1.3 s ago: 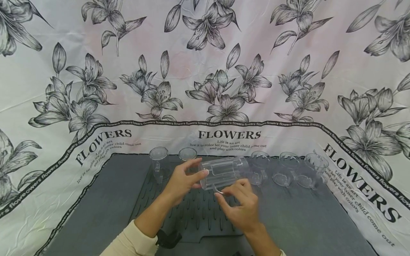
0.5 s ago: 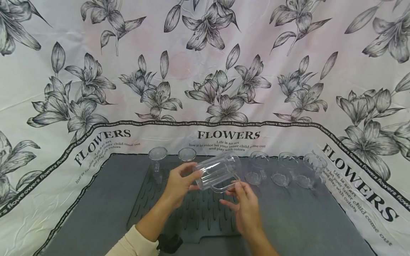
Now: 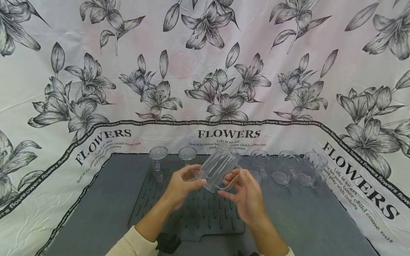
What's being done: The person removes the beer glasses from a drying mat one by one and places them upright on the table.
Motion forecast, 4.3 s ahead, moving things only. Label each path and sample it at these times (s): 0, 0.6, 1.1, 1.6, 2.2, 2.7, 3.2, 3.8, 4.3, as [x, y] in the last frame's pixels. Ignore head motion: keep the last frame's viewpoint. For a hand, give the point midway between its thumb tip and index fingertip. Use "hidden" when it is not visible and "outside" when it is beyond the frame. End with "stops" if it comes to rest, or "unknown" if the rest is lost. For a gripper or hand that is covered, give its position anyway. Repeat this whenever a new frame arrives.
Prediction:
clear beer mug with handle: [218, 169] [216, 170] [216, 172] [229, 168] [250, 162] [264, 167] [271, 180] [272, 189] [269, 192]
left hand: [206, 173] [210, 179] [209, 182] [192, 180] [172, 186] [157, 193] [145, 204] [145, 214] [145, 215]
right hand: [239, 171] [231, 177] [229, 184] [241, 183] [260, 186] [273, 192] [280, 201] [280, 208] [277, 212]

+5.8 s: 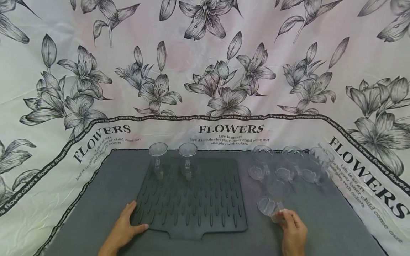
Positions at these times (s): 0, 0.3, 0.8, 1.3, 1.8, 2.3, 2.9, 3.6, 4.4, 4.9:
right hand: [284, 210] [296, 208] [315, 203] [271, 177] [242, 163] [215, 155] [204, 155] [194, 162] [186, 168] [191, 169]

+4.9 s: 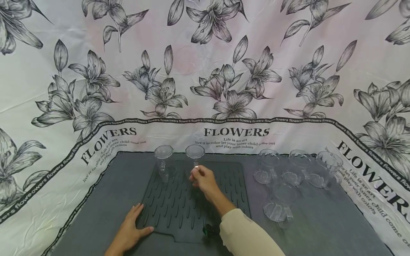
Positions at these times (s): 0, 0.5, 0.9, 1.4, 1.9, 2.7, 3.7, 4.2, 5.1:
clear beer mug with handle: [195, 162] [206, 163] [218, 166] [228, 166] [241, 165] [245, 172] [239, 178] [233, 181] [222, 181]
right hand: [196, 171] [205, 175] [216, 179] [227, 184] [242, 183] [243, 186] [234, 194] [229, 202] [243, 192]

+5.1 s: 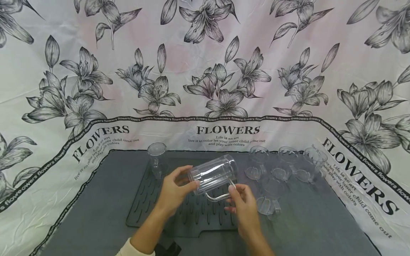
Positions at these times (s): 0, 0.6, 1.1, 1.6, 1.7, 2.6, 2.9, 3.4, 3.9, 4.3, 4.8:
clear beer mug with handle: [213, 175] [218, 175] [218, 176] [243, 168] [250, 167] [307, 165] [317, 170] [310, 182] [302, 189] [299, 193] [298, 194]
left hand: [199, 174] [204, 180] [207, 183] [188, 185] [183, 185] [151, 190] [145, 194] [140, 202] [142, 214] stops
right hand: [234, 186] [236, 183] [230, 186] [249, 184] [255, 183] [313, 184] [322, 188] [315, 198] [310, 203] [308, 206] [306, 207]

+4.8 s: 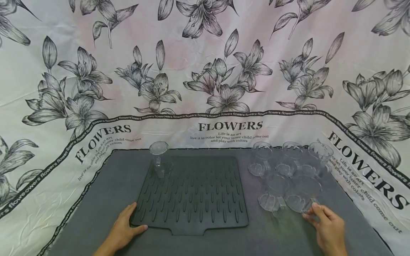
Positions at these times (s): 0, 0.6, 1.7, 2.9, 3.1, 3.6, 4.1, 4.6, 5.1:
right hand: [312, 204] [330, 198] [274, 171] [184, 152] [178, 155] [169, 162] [165, 166] [160, 169] [157, 167]

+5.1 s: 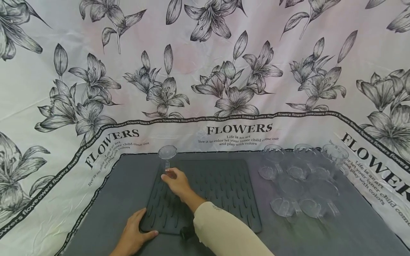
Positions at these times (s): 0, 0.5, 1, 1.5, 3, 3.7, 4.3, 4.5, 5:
clear beer mug with handle: [168, 161] [169, 163] [179, 162] [194, 160] [237, 157] [241, 164] [234, 170] [232, 171] [231, 174]
left hand: [156, 218] [156, 218] [156, 218] [156, 218] [157, 218] [159, 213] [190, 184] [202, 174] [214, 171]
right hand: [166, 172] [171, 171] [182, 172] [198, 172] [242, 169] [244, 176] [235, 182] [234, 185] [231, 191]

